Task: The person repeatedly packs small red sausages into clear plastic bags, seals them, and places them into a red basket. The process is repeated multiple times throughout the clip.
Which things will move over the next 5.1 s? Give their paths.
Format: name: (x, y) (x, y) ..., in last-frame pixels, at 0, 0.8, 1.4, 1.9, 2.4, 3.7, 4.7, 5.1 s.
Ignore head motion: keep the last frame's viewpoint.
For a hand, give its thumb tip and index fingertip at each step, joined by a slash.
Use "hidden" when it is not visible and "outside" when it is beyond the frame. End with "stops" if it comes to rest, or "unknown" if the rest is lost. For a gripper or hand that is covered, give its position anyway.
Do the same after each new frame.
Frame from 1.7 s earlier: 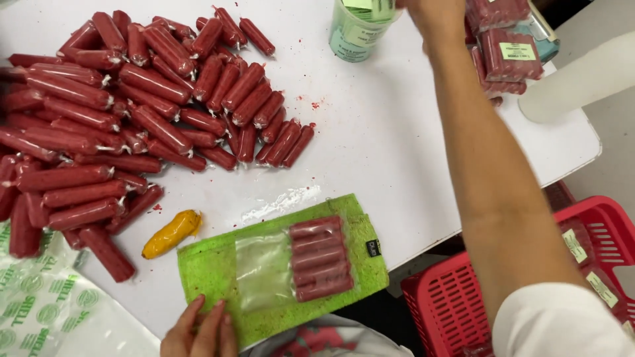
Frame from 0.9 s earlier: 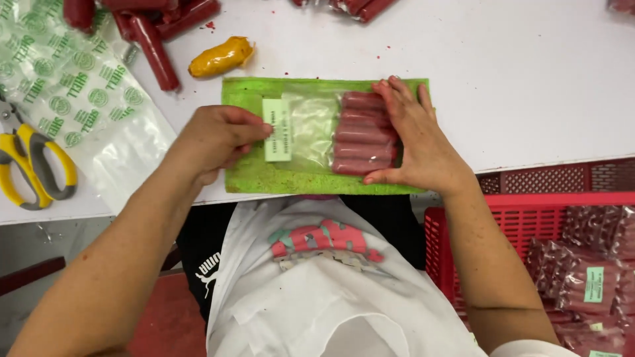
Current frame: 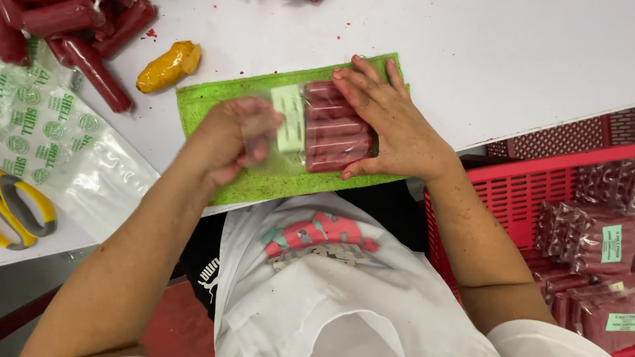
clear bag of red sausages: (327, 127) (328, 125) (300, 134) (328, 175) (366, 154) hidden hidden hidden
pale green paper label: (288, 118) (341, 117) hidden hidden hidden hidden hidden hidden
clear plastic bag: hidden hidden hidden hidden hidden hidden (78, 200) (145, 194)
left hand: (280, 118)/(278, 117) (258, 143)/(258, 127) (275, 255)/(222, 101) (285, 203)/(299, 189) (329, 195)/(368, 168) (299, 160)/(303, 145) (172, 198)/(162, 177) (166, 218)/(176, 204)
right hand: (341, 181)/(334, 76) (333, 79)/(328, 39) (369, 116)/(352, 117) (377, 167)/(371, 161) (378, 137)/(388, 50) unknown

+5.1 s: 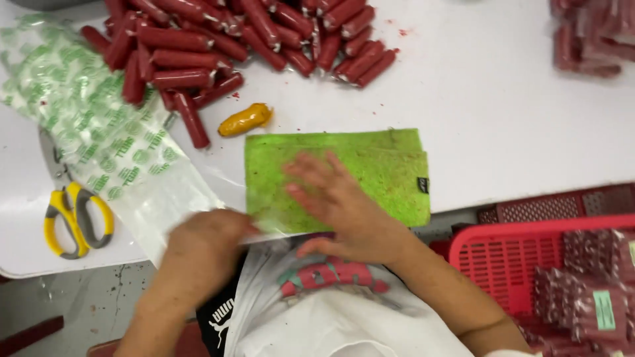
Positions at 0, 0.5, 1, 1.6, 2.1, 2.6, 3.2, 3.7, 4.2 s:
clear plastic bag: (230, 210) (426, 173) (446, 147) (449, 136) (458, 143) (453, 143) (440, 148) (424, 155) (405, 155)
bunch of three red sausages: (366, 62) (366, 62) (388, 73) (376, 160) (376, 160) (365, 146) (389, 206) (372, 195) (392, 167)
small red sausage: hidden hidden hidden (383, 15) (370, 125) (358, 120) hidden hidden (377, 155)
left hand: (233, 236)/(241, 225) (416, 160)/(395, 161) (389, 95)/(410, 71) (374, 42)/(381, 38) (372, 135)/(382, 111) (356, 160)/(368, 125) (395, 223)/(392, 178) (385, 214)/(371, 161) (365, 208)/(373, 144)
right hand: (303, 251)/(291, 184) (442, 152)/(508, 117) (421, 195)/(421, 178) (438, 183)/(427, 181) (445, 186)/(419, 169) (416, 188)/(406, 171) (406, 203)/(394, 167) (382, 204)/(377, 163) (364, 219)/(360, 169)

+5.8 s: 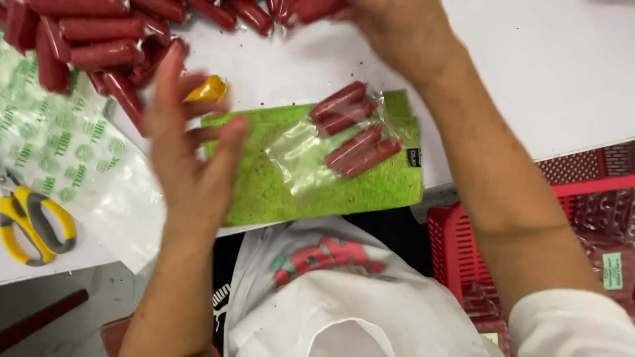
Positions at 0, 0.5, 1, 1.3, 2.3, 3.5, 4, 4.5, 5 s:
clear plastic bag: (332, 141) (332, 148) (360, 134) (381, 128) (355, 133) (331, 148) (331, 148) (331, 148) (344, 141)
bunch of three red sausages: (357, 142) (357, 142) (375, 139) (401, 123) (370, 131) (355, 152) (355, 152) (355, 152) (367, 150)
small red sausage: (337, 101) (337, 101) (350, 96) (361, 94) (321, 107) (335, 105) stops
small red sausage: (317, 9) (277, 191) (357, 134) (391, 110) (358, 121) (349, 139) (349, 139) (349, 139) hidden
pale green paper label: hidden hidden hidden hidden hidden outside outside (210, 178) (342, 138)
left hand: (247, 116)/(188, 63) (277, 193)/(269, 173) (322, 143)/(328, 156) (325, 163)/(307, 154) (357, 151)/(359, 141) (245, 182)/(243, 165) (242, 176)/(225, 153) (215, 183)/(208, 186) (336, 140)/(334, 147)
right hand: (307, 30)/(291, 31) (406, 131)/(381, 70) (403, 86)/(371, 41) (420, 109)/(470, 16) (373, 190)/(368, 188) outside outside (367, 188)/(354, 77) (357, 183)/(338, 117)

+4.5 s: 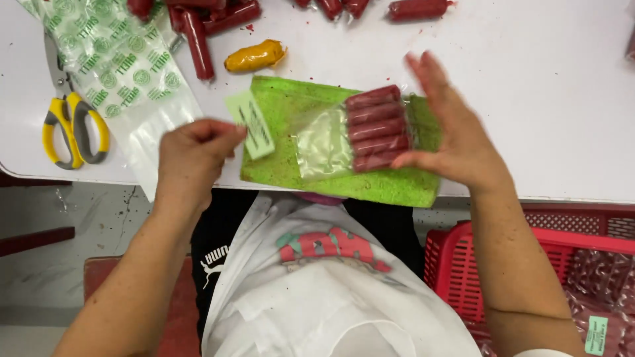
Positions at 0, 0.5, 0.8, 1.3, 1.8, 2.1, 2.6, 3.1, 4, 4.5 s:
clear plastic bag: (359, 134) (374, 131) (373, 126) (368, 128) (366, 145) (376, 141) (370, 132) (375, 167) (376, 174) (370, 152)
bunch of three red sausages: (379, 143) (392, 144) (392, 140) (381, 143) (387, 153) (381, 157) (359, 134) hidden hidden hidden
pale green paper label: (251, 125) (375, 125) (378, 123) (373, 126) (376, 141) (385, 146) (367, 152) hidden hidden hidden
left hand: (254, 131)/(247, 132) (370, 124)/(365, 132) (344, 151)/(343, 143) (363, 161)/(333, 152) (336, 182)/(335, 180) (329, 175)/(322, 179) (345, 128)/(341, 114) (345, 176)/(352, 162) (341, 178)/(350, 168) (355, 193)/(365, 166)
right hand: (391, 164)/(406, 65) (377, 169)/(378, 102) (377, 176)/(372, 101) (370, 188)/(365, 101) (330, 121)/(319, 111) (366, 108)/(361, 109) (432, 123)/(432, 113) (405, 169)/(404, 158) (404, 182)/(409, 168) (402, 148)/(429, 110)

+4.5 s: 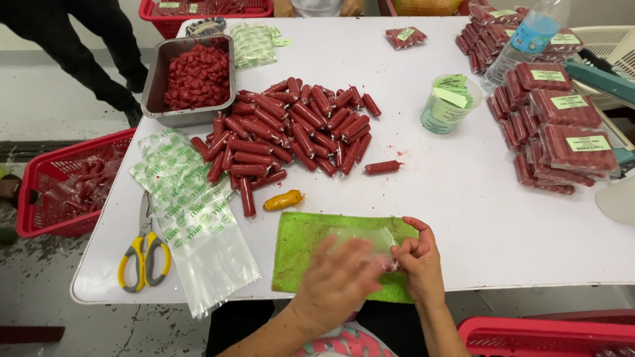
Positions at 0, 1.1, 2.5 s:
clear plastic bag: (372, 252) (368, 255) (475, 232)
bunch of three red sausages: hidden (360, 255) (470, 235)
left hand: (368, 270)/(371, 251) (359, 270)/(364, 247) (350, 264)/(346, 236)
right hand: (394, 249)/(405, 222) (375, 266)/(399, 221) (492, 237)/(536, 206)

